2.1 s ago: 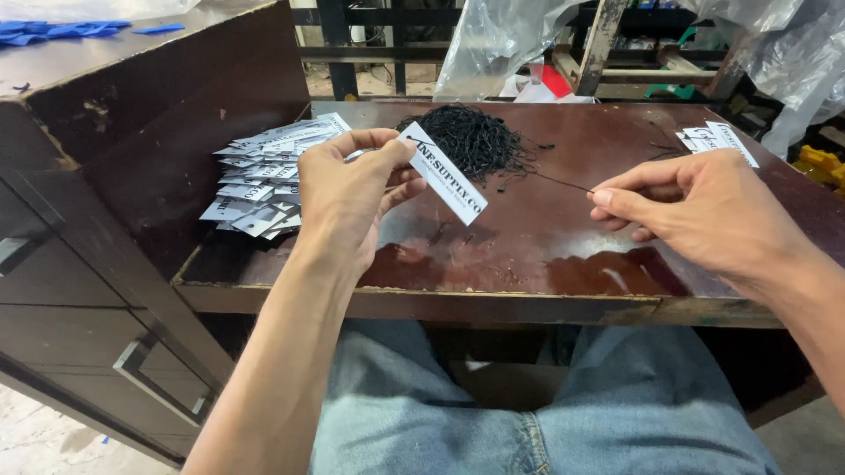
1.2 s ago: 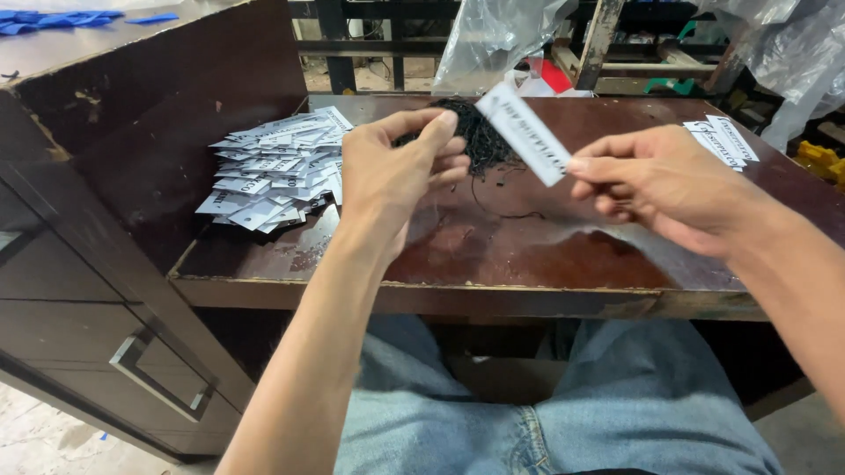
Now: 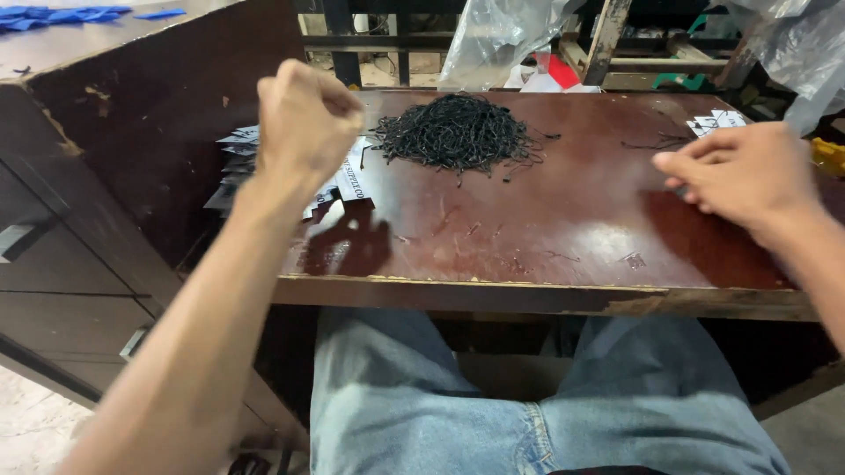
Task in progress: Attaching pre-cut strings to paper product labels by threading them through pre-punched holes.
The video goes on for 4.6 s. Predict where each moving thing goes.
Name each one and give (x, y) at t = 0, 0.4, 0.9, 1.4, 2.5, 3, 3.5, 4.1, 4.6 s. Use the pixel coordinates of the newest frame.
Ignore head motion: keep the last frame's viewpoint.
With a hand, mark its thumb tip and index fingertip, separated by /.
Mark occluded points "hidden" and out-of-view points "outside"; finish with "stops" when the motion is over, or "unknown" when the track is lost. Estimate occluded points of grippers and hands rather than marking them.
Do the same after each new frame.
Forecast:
white printed paper label: hidden hidden hidden (314, 83) (488, 143) (486, 154) (473, 165) (464, 187) (472, 181)
thin black string: hidden hidden (464, 181) (487, 159) (503, 164) (506, 170) (496, 159) (496, 160) (509, 143)
left hand: (350, 115)/(366, 108) (285, 122)/(299, 103) (272, 104)/(287, 105) (273, 82)/(294, 81) (495, 159)/(481, 134) (509, 172)/(493, 134) (499, 177)/(488, 136) (475, 170)/(473, 156) (480, 161)/(479, 163)
right hand: (657, 162)/(671, 166) (534, 153)/(536, 153) (460, 189)/(453, 184) (483, 142)/(478, 149) (493, 148)/(489, 144) (499, 151)/(519, 125) (488, 145)/(500, 128) (486, 146)/(492, 135) (509, 147)/(511, 134)

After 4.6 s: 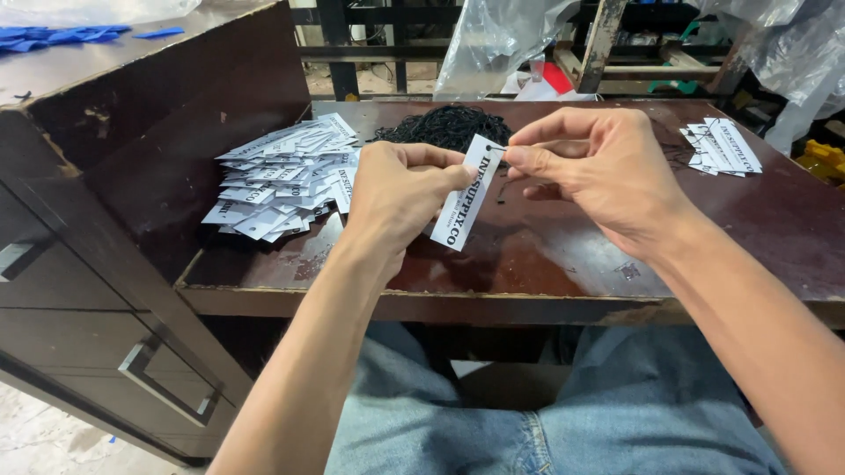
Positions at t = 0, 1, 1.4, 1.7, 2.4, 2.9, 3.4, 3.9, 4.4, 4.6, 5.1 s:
white printed paper label: (467, 193) (452, 187) (447, 187) (442, 190) (432, 187) (460, 157) (537, 141) (734, 95) (729, 148) stops
thin black string: (503, 156) (507, 156) (520, 155) (526, 160) (546, 164) (488, 155) (506, 185) (758, 81) (664, 149) hidden hidden
left hand: (475, 174)/(474, 175) (457, 163)/(456, 167) (450, 163)/(452, 167) (445, 166)/(447, 170) (433, 163)/(433, 167) (447, 140)/(447, 147) (527, 118)/(520, 128) (423, 169)/(432, 174) (424, 174)/(433, 186) (391, 119)/(394, 122) (278, 140)/(289, 122)
right hand: (504, 160)/(505, 147) (537, 173)/(538, 161) (562, 178)/(561, 164) (583, 177)/(580, 168) (616, 189)/(615, 178) (589, 233)/(580, 206) (544, 173)/(541, 183) (742, 122)/(746, 123) (741, 134)/(747, 135) (644, 154)/(648, 152) (502, 175)/(499, 172)

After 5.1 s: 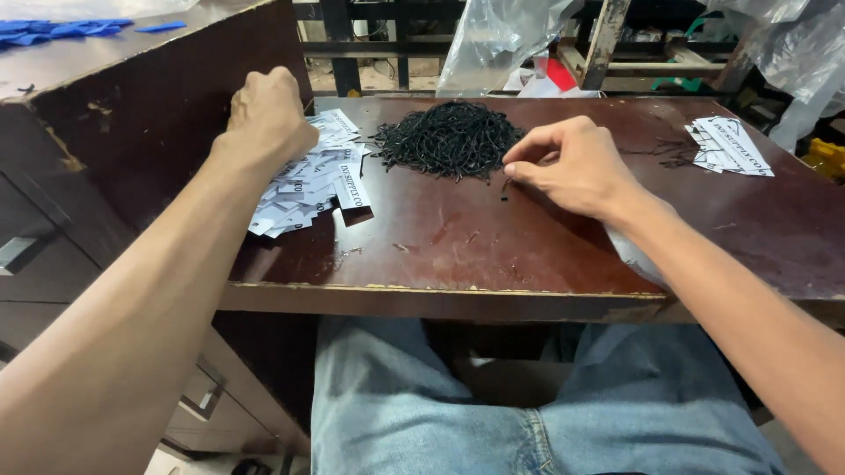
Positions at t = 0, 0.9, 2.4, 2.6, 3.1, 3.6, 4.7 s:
white printed paper label: hidden hidden (475, 146) (489, 164) (486, 171) (484, 174) (491, 205)
thin black string: hidden (462, 174) (506, 182) (512, 180) (513, 180) (512, 178) (514, 171)
left hand: (283, 135)/(293, 117) (260, 117)/(282, 113) (475, 154)/(455, 138) (510, 177)/(484, 141) (514, 186)/(496, 149) (510, 194)/(497, 156) (487, 199)/(493, 181)
right hand: (507, 171)/(504, 169) (459, 179)/(464, 180) (502, 154)/(505, 155) (510, 169)/(511, 146) (503, 168)/(516, 140) (512, 168)/(517, 142) (508, 160)/(510, 162)

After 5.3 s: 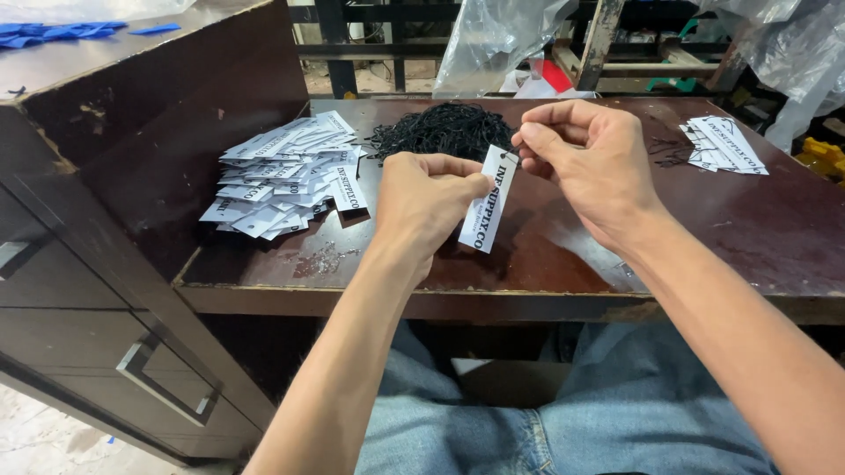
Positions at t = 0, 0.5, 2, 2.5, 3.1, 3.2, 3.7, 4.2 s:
white printed paper label: (488, 199) (475, 202) (453, 157) (494, 148) (742, 127) (734, 135) stops
thin black string: (512, 153) (513, 162) (535, 186) (496, 181) (637, 140) stops
left hand: (482, 189)/(483, 177) (473, 195)/(477, 195) (440, 151)/(428, 159) (486, 138)/(468, 155) (443, 173)/(452, 186) (443, 173)/(452, 189) (335, 128)/(346, 125) (253, 130)/(276, 136)
right hand: (524, 125)/(524, 119) (536, 157)/(532, 147) (589, 220)/(579, 209) (551, 186)/(536, 188) (775, 136)/(777, 151) (768, 146)/(773, 158) (700, 145)/(711, 161) (556, 171)/(554, 166)

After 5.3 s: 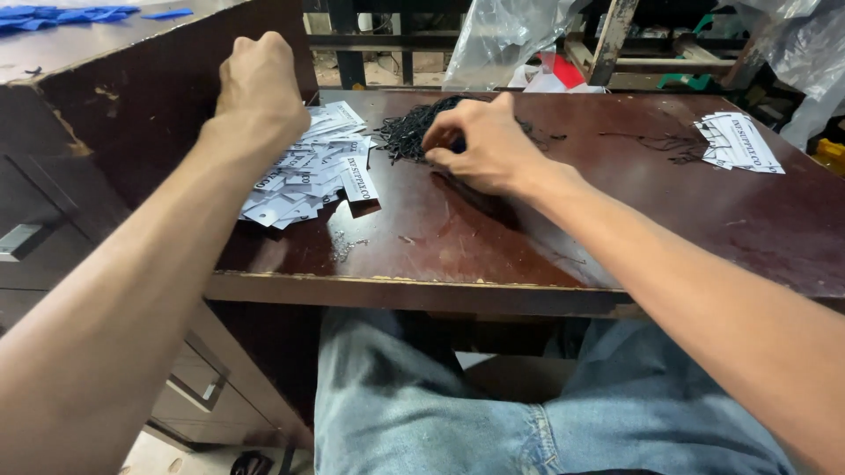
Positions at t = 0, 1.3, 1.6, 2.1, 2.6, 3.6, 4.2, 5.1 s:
white printed paper label: hidden (460, 118) (473, 133) (485, 147) (485, 151) (490, 145) (487, 152) (489, 157)
thin black string: (430, 158) (490, 157) (498, 159) (512, 153) (509, 157) (514, 159) (511, 156) (510, 147)
left hand: (263, 113)/(285, 107) (453, 126)/(443, 115) (495, 134)/(465, 105) (523, 154)/(491, 122) (521, 166)/(495, 127) (533, 160)/(501, 128) (522, 168)/(496, 131) (506, 171)/(509, 141)
right hand: (422, 157)/(422, 152) (488, 136)/(496, 133) (500, 144)/(507, 128) (502, 150)/(509, 117) (502, 156)/(507, 128) (502, 148)/(498, 142) (504, 149)/(494, 145) (509, 142)/(503, 142)

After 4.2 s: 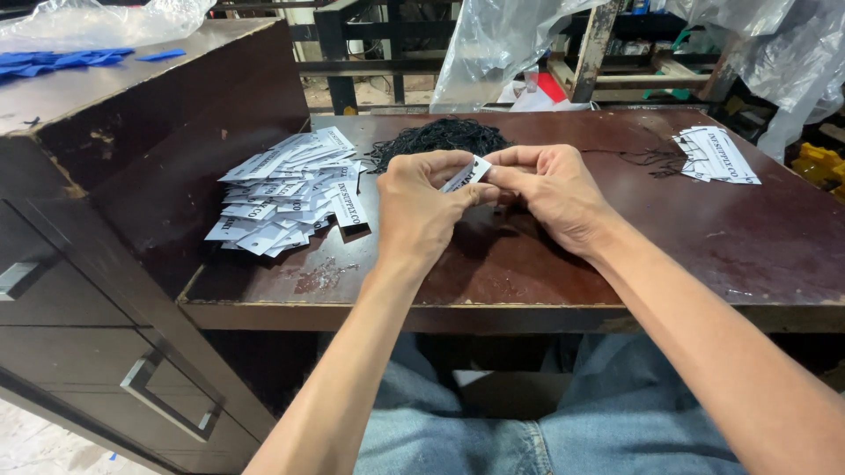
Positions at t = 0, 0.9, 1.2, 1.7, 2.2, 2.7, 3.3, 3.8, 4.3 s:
white printed paper label: (467, 175) (470, 181) (468, 175) (440, 157) (438, 156) (438, 156) (438, 156) (449, 167) (502, 206)
thin black string: (491, 178) (490, 170) (495, 165) (478, 153) (496, 134) (517, 125) (539, 121) (556, 159) (570, 218)
left hand: (501, 191)/(476, 155) (487, 193)/(488, 165) (483, 189)/(475, 155) (470, 164)/(432, 139) (466, 159)/(427, 138) (463, 161)/(434, 140) (463, 160)/(434, 142) (493, 180)/(452, 151) (552, 211)/(510, 195)
right hand: (484, 172)/(475, 168) (488, 166)/(483, 165) (501, 150)/(492, 147) (507, 162)/(497, 160) (548, 125)/(543, 126) (583, 111)/(580, 120) (639, 98)/(640, 123) (638, 148)/(636, 157) (592, 186)/(586, 196)

